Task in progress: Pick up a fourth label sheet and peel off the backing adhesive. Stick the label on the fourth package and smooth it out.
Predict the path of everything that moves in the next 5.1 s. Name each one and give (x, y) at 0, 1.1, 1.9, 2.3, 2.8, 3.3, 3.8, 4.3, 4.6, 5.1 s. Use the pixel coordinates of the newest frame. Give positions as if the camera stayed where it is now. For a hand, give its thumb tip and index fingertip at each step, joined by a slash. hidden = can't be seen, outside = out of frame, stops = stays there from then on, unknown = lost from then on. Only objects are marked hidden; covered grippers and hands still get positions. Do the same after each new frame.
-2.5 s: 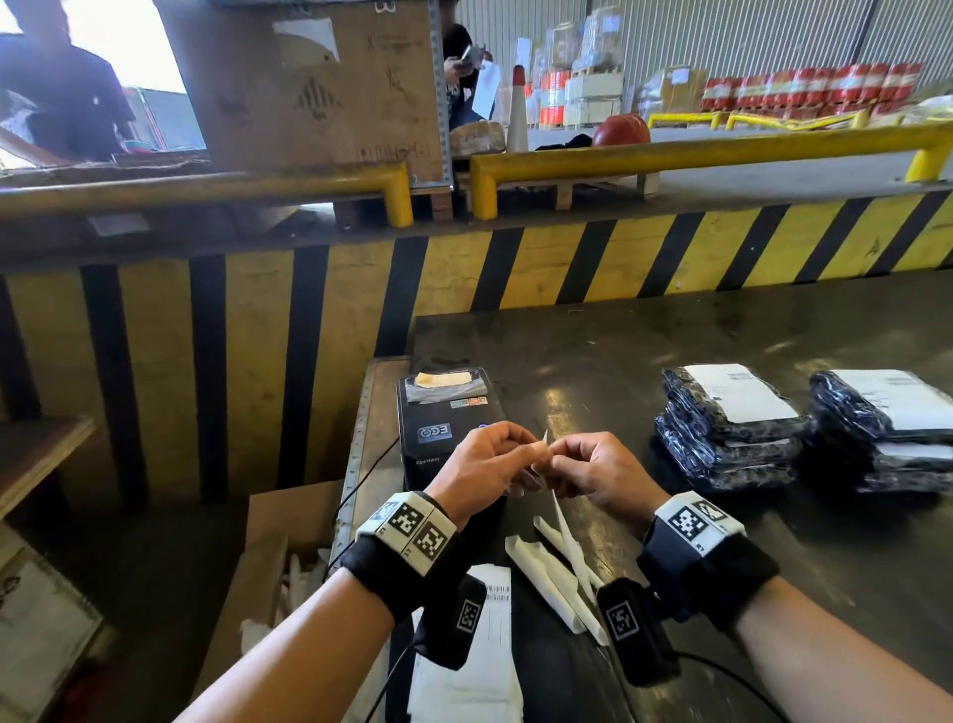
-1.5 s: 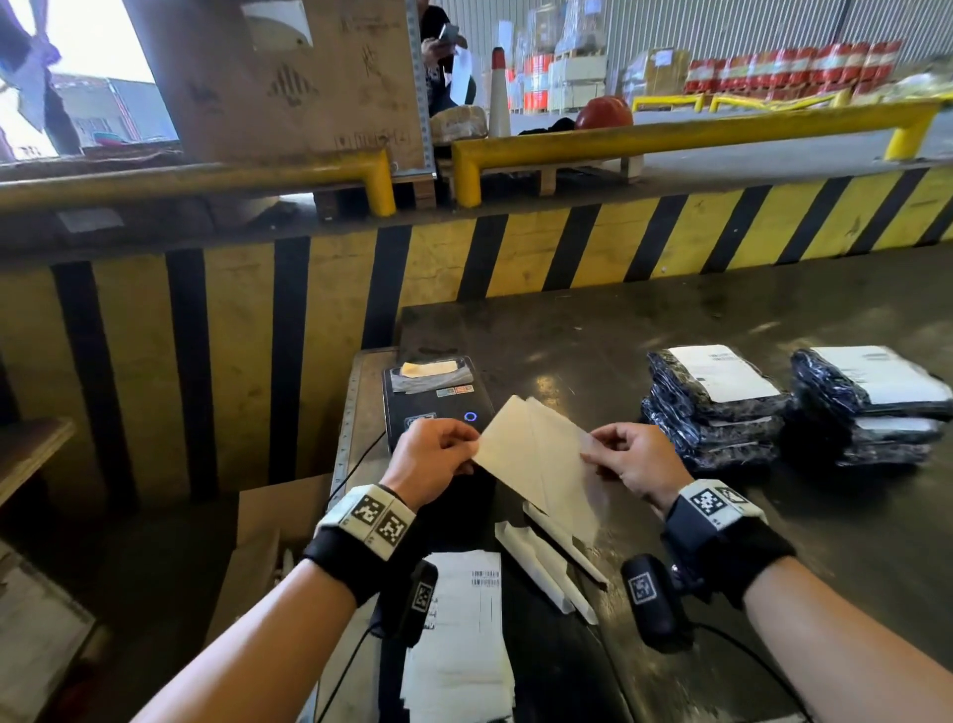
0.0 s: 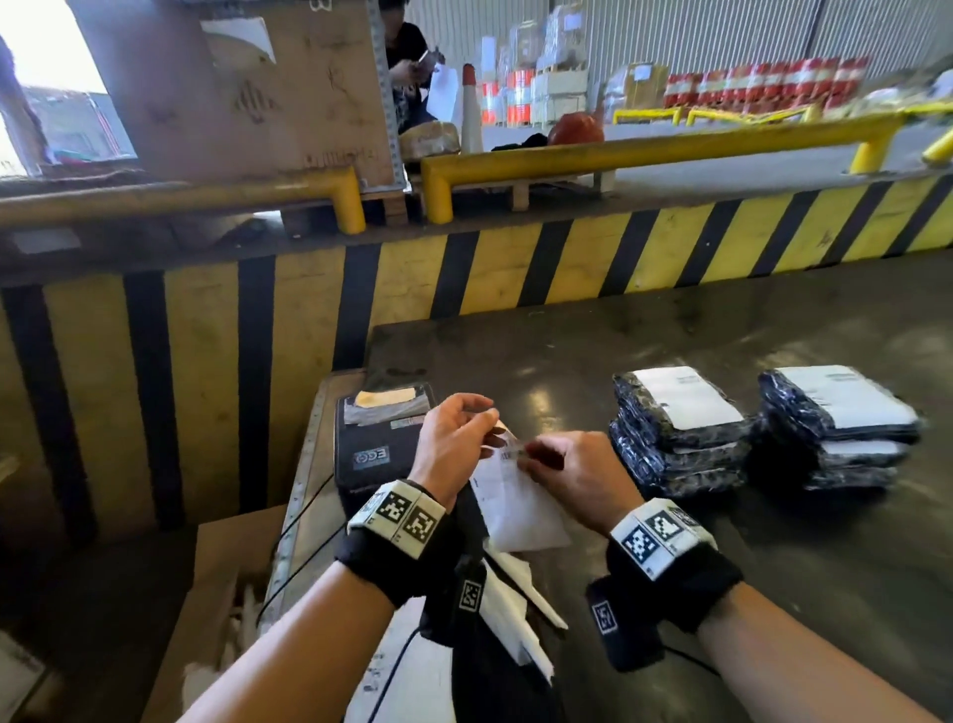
white shipping label: (517, 499) (730, 369) (699, 384) (694, 391) stops
left hand: (492, 412)/(495, 409) (684, 374)/(684, 360) (653, 383)/(648, 375) (655, 387)/(642, 372) (681, 412)/(667, 390) (682, 413)/(667, 398) (684, 416)/(674, 394) (677, 438)/(673, 403) (680, 445)/(674, 402) (683, 446)/(676, 404)
right hand: (514, 458)/(519, 461) (749, 360)/(738, 349) (710, 380)/(701, 369) (701, 391)/(711, 358) (669, 383)/(658, 382) (667, 381)/(646, 377) (680, 375)/(666, 375) (678, 383)/(666, 390) (712, 384)/(703, 393) (710, 385)/(700, 393)

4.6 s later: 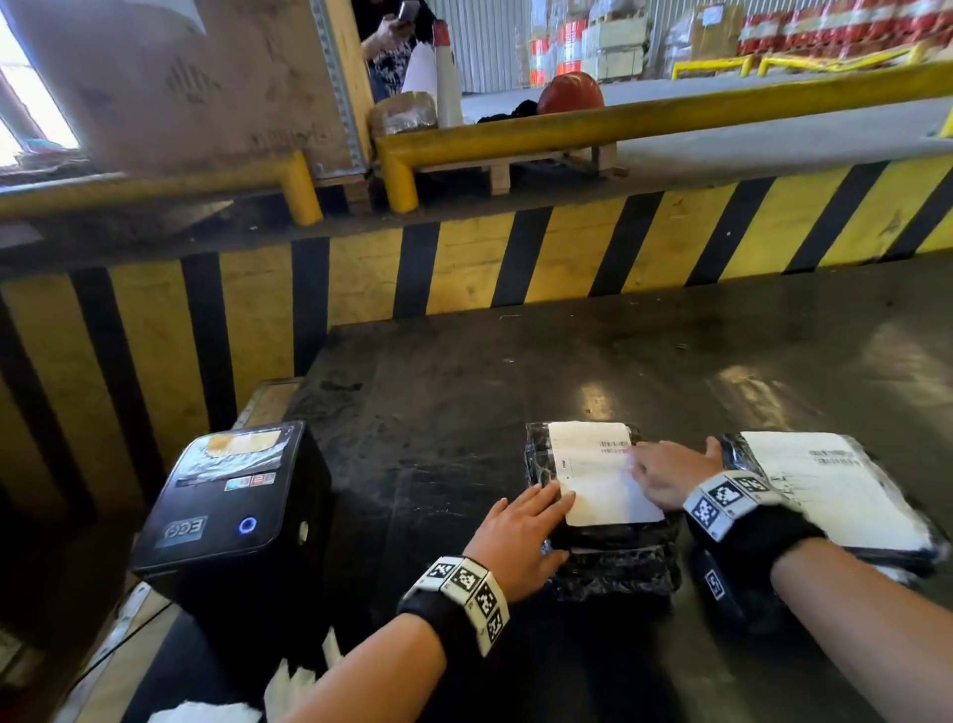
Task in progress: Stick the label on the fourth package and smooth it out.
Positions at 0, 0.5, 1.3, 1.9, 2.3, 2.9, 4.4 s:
right hand: (631, 458)/(628, 464) (622, 464)/(619, 466) (578, 498)/(571, 480) (598, 514)/(587, 486) (588, 520)/(583, 494) (582, 552)/(581, 497) unknown

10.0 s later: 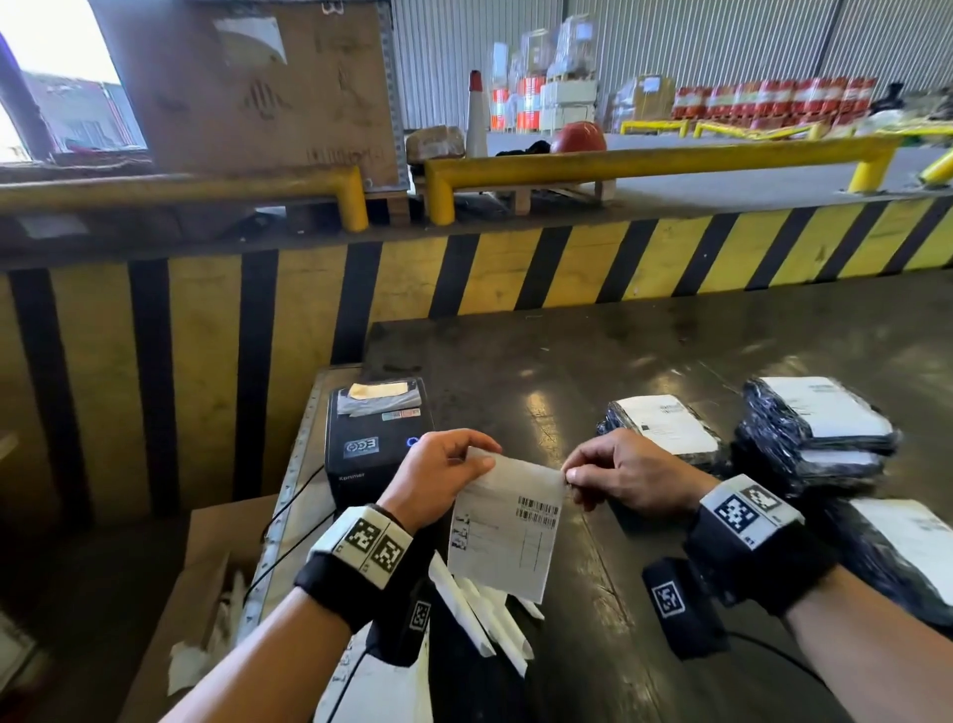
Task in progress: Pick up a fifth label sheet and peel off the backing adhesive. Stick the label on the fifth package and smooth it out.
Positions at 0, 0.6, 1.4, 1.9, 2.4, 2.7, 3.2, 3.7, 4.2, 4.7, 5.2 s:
white shipping label: (505, 525) (540, 531) (512, 502) (438, 467) (352, 547) (386, 544) (499, 524) (618, 464) (696, 417) (699, 390) (684, 404)
cream label backing paper: hidden (542, 531) (520, 497) (548, 467) (553, 522) (526, 602) (517, 531) stops
left hand: (490, 456)/(500, 454) (537, 456)/(531, 476) (497, 451)/(503, 456) (375, 458)/(381, 455) (338, 477)/(345, 480) (358, 499)/(366, 501) (464, 448)/(472, 447) (569, 454)/(563, 458) (648, 416)/(648, 406) (651, 386)/(651, 380) (634, 402)/(633, 396)
right hand: (564, 472)/(558, 489) (536, 474)/(529, 483) (513, 471)/(511, 461) (590, 472)/(596, 456) (550, 504)/(546, 480) (521, 585)/(512, 564) (493, 500)/(499, 513) (629, 465)/(626, 449) (713, 421)/(711, 405) (708, 396)/(706, 385) (695, 412)/(690, 399)

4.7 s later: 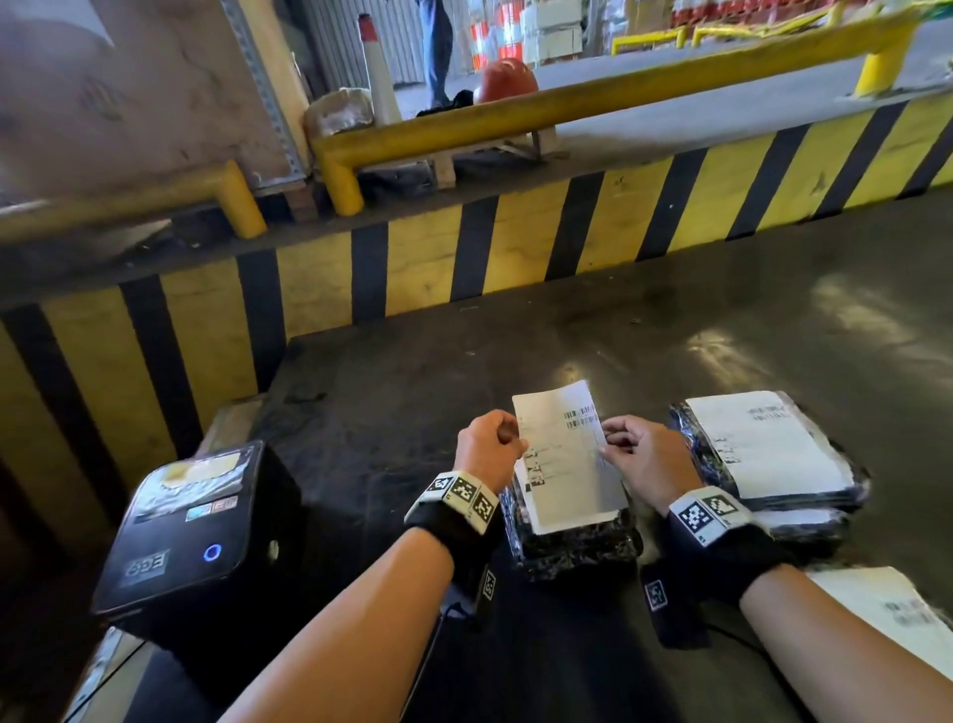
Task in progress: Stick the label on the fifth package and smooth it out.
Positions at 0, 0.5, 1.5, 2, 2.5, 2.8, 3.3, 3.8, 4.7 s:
white shipping label: (567, 456) (565, 464) (555, 474) stops
left hand: (522, 441)/(522, 432) (515, 453)/(517, 444) (548, 517)/(542, 477) (544, 540)/(553, 498) (547, 558)/(553, 499) (543, 561)/(550, 501) (545, 564)/(550, 496) (540, 569)/(549, 502) (535, 577)/(544, 508)
right hand: (596, 450)/(597, 431) (592, 462)/(589, 441) (559, 451)/(554, 419) (565, 448)/(562, 430) (567, 470)/(553, 449) (533, 479)/(520, 463) (542, 483)/(533, 469) (557, 489)/(543, 468) (558, 499)/(555, 491)

